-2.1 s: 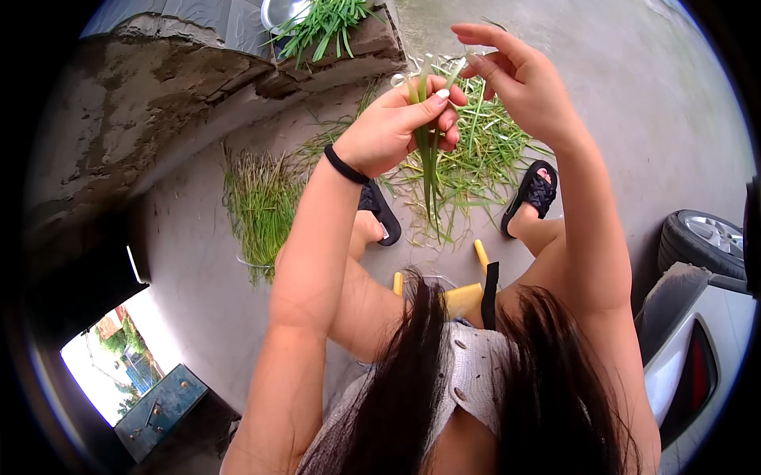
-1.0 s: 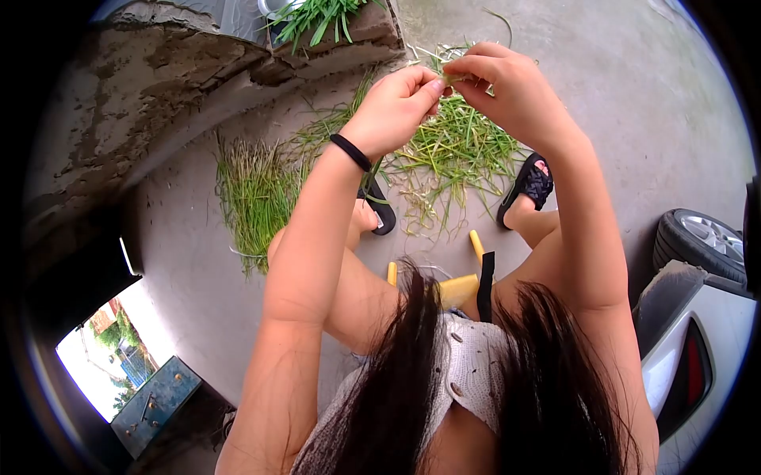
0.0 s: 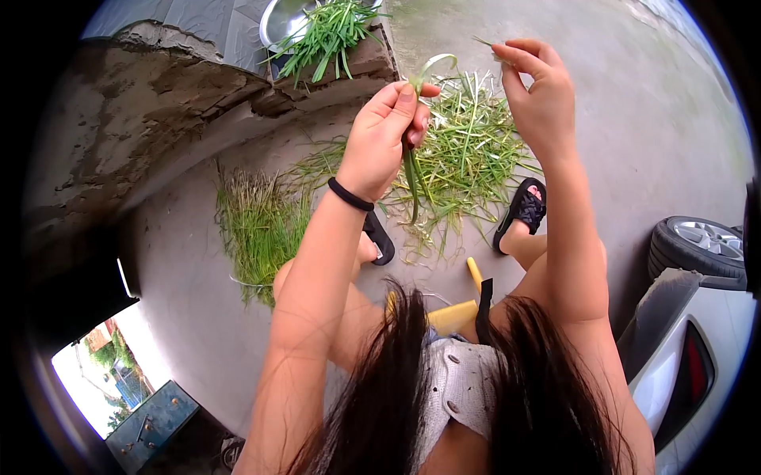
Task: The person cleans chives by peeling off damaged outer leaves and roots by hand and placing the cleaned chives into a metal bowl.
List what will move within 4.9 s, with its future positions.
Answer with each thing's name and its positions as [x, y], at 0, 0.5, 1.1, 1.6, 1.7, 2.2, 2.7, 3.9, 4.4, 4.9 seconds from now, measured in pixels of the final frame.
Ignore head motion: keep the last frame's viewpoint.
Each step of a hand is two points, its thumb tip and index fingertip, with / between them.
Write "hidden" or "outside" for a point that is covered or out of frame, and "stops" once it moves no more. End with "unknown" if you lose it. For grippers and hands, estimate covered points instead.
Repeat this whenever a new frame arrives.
bunch of trimmed green chives: [409, 148] [387, 142] [305, 56] [340, 42] hidden hidden hidden hidden hidden hidden
left hand: [410, 87]/[436, 92] [323, 66]/[345, 60] outside [302, 134]/[291, 132] [313, 221]/[317, 224] [347, 289]/[350, 292] [336, 135]/[340, 126] [385, 171]/[381, 167] [371, 147]/[366, 146] [380, 150]/[380, 148]
right hand: [501, 60]/[498, 55] [487, 108]/[490, 97] [500, 93]/[503, 85] [459, 85]/[470, 88] [434, 99]/[455, 103] [458, 116]/[457, 110] unknown

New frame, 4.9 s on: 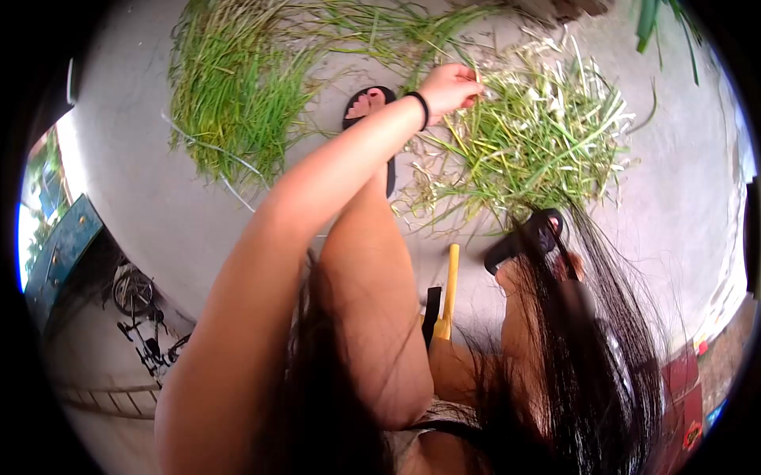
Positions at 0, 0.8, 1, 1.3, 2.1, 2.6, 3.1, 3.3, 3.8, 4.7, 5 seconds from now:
thin yellowish chive stalk: [473, 85] [511, 136] [507, 135] [510, 144] hidden hidden hidden hidden hidden hidden hidden
handful of long chives with roots: hidden hidden hidden hidden hidden hidden [297, 76] [258, 91] outside [615, 424] [607, 430]
left hand: [481, 87]/[479, 82] [501, 114]/[505, 120] [516, 138]/[512, 142] [505, 130]/[504, 142] [444, 67]/[442, 64] [284, 78]/[277, 70] [297, 82]/[293, 79] [259, 83]/[254, 78] outside [640, 440]/[644, 409] [643, 447]/[651, 418]

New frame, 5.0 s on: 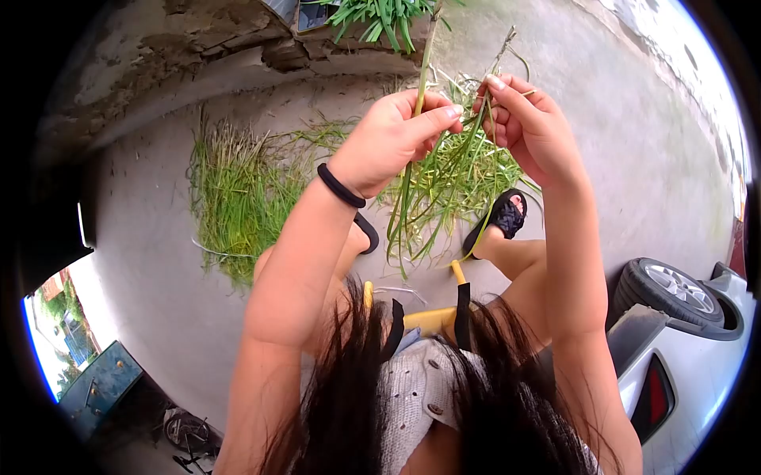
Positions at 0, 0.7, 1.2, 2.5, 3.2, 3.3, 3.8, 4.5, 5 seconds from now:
handful of long chives with roots: [416, 125] [422, 123] [424, 129] [425, 122] [436, 120] [436, 116] [445, 119] [449, 122] [425, 112]
single chive with brown root: [489, 107] [512, 91] [573, 88] [516, 104] [602, 99] [573, 93] [529, 103] [570, 94] [593, 106]
left hand: [453, 110]/[458, 111] [460, 99]/[463, 100] [462, 115]/[466, 113] [459, 101]/[465, 94] [468, 119]/[475, 112] [468, 113]/[475, 106] [476, 106]/[481, 111] [470, 110]/[479, 122] [446, 91]/[456, 92]
right hand: [496, 82]/[485, 92] [483, 73]/[482, 76] [571, 53]/[549, 58] [478, 107]/[483, 112] [584, 57]/[580, 61] [549, 65]/[543, 67] [490, 97]/[485, 99] [548, 64]/[541, 61] [603, 70]/[592, 63]

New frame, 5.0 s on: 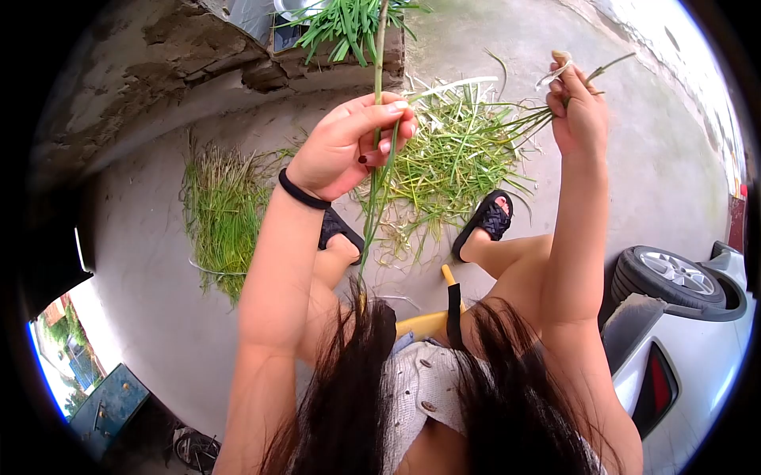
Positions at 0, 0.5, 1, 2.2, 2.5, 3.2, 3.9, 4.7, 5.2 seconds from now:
handful of long chives with roots: [379, 131] [409, 122] [403, 115] [397, 113] [364, 106] [385, 127] [400, 127] [395, 128] [398, 122]
single chive with brown root: [559, 101] [462, 106] [436, 104] [474, 111] [466, 125] [466, 123] [473, 122] [490, 113] [499, 114]
left hand: [397, 109]/[407, 108] [451, 137]/[441, 131] [433, 119]/[430, 115] [417, 111]/[424, 114] [386, 85]/[399, 86] [420, 108]/[422, 101] [432, 125]/[432, 119] [426, 125]/[437, 126] [423, 121]/[436, 123]
right hand: [566, 63]/[555, 57] [467, 75]/[425, 89] [449, 99]/[413, 91] [445, 98]/[446, 107] [431, 120]/[433, 125] [426, 118]/[432, 119] [439, 100]/[439, 108] [473, 69]/[470, 79] [485, 69]/[463, 87]

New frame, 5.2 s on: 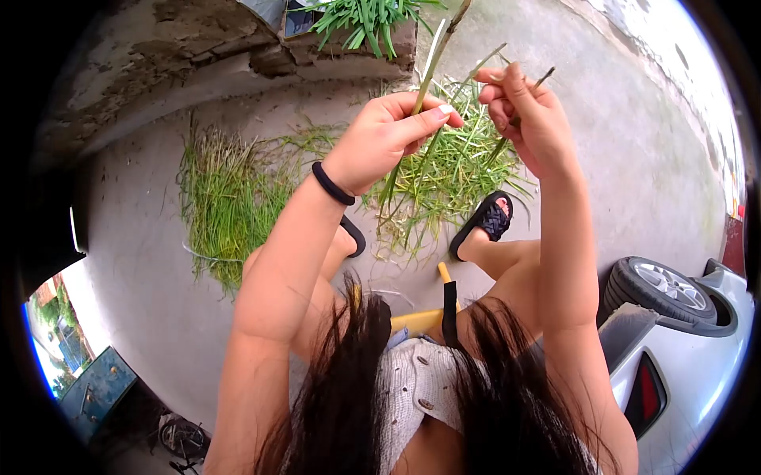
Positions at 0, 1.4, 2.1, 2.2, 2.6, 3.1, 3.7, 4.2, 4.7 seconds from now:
handful of long chives with roots: [417, 114] [418, 119] [418, 122] [416, 122] [417, 137] [389, 161] [402, 122] stops
single chive with brown root: [517, 115] [514, 113] [528, 107] [546, 107] [498, 126] [539, 121] [503, 103] [516, 103] [538, 92]
left hand: [443, 115]/[455, 119] [444, 117]/[454, 129] [448, 117]/[455, 121] [445, 119]/[453, 125] [446, 116]/[454, 127] [426, 108]/[433, 123] [426, 111]/[426, 129] [419, 111]/[418, 130] [422, 107]/[420, 130]
right hand: [508, 70]/[484, 86] [500, 71]/[490, 81] [524, 60]/[516, 72] [561, 54]/[546, 68] [469, 92]/[470, 89] [522, 67]/[524, 61] [476, 88]/[480, 80] [478, 97]/[480, 80] [524, 65]/[519, 58]

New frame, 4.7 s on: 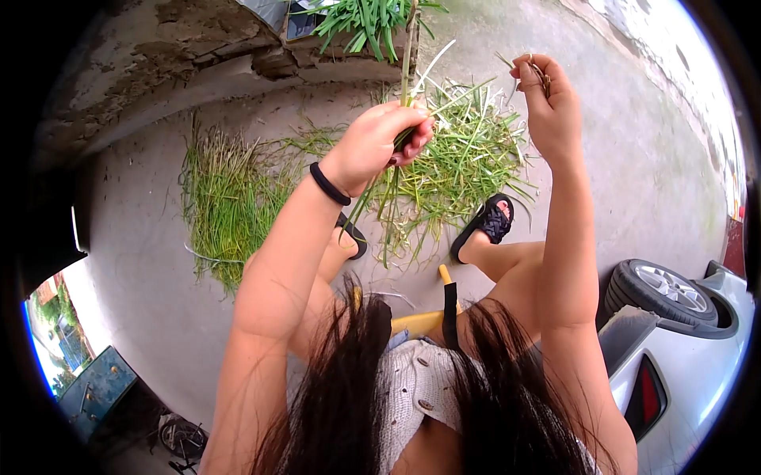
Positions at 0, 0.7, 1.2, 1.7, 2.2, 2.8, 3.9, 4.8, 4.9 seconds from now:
handful of long chives with roots: [403, 131] [406, 133] [394, 131] [412, 141] [412, 145] [441, 146] [442, 131] [414, 134] [409, 129]
single chive with brown root: [537, 95] [509, 105] [552, 92] [485, 114] [500, 122] [488, 127] [500, 123] [577, 118] [580, 118]
left hand: [422, 110]/[420, 133] [428, 110]/[427, 131] [413, 103]/[412, 128] [429, 119]/[416, 146] [430, 109]/[443, 124] [436, 109]/[463, 117] [457, 125]/[455, 124] [428, 100]/[435, 105] [420, 97]/[428, 103]
right hand: [524, 69]/[519, 61] [483, 81]/[476, 82] [538, 56]/[529, 56] [452, 85]/[447, 84] [500, 61]/[474, 73] [455, 92]/[455, 104] [472, 85]/[468, 91] [615, 81]/[605, 87] [624, 89]/[615, 92]

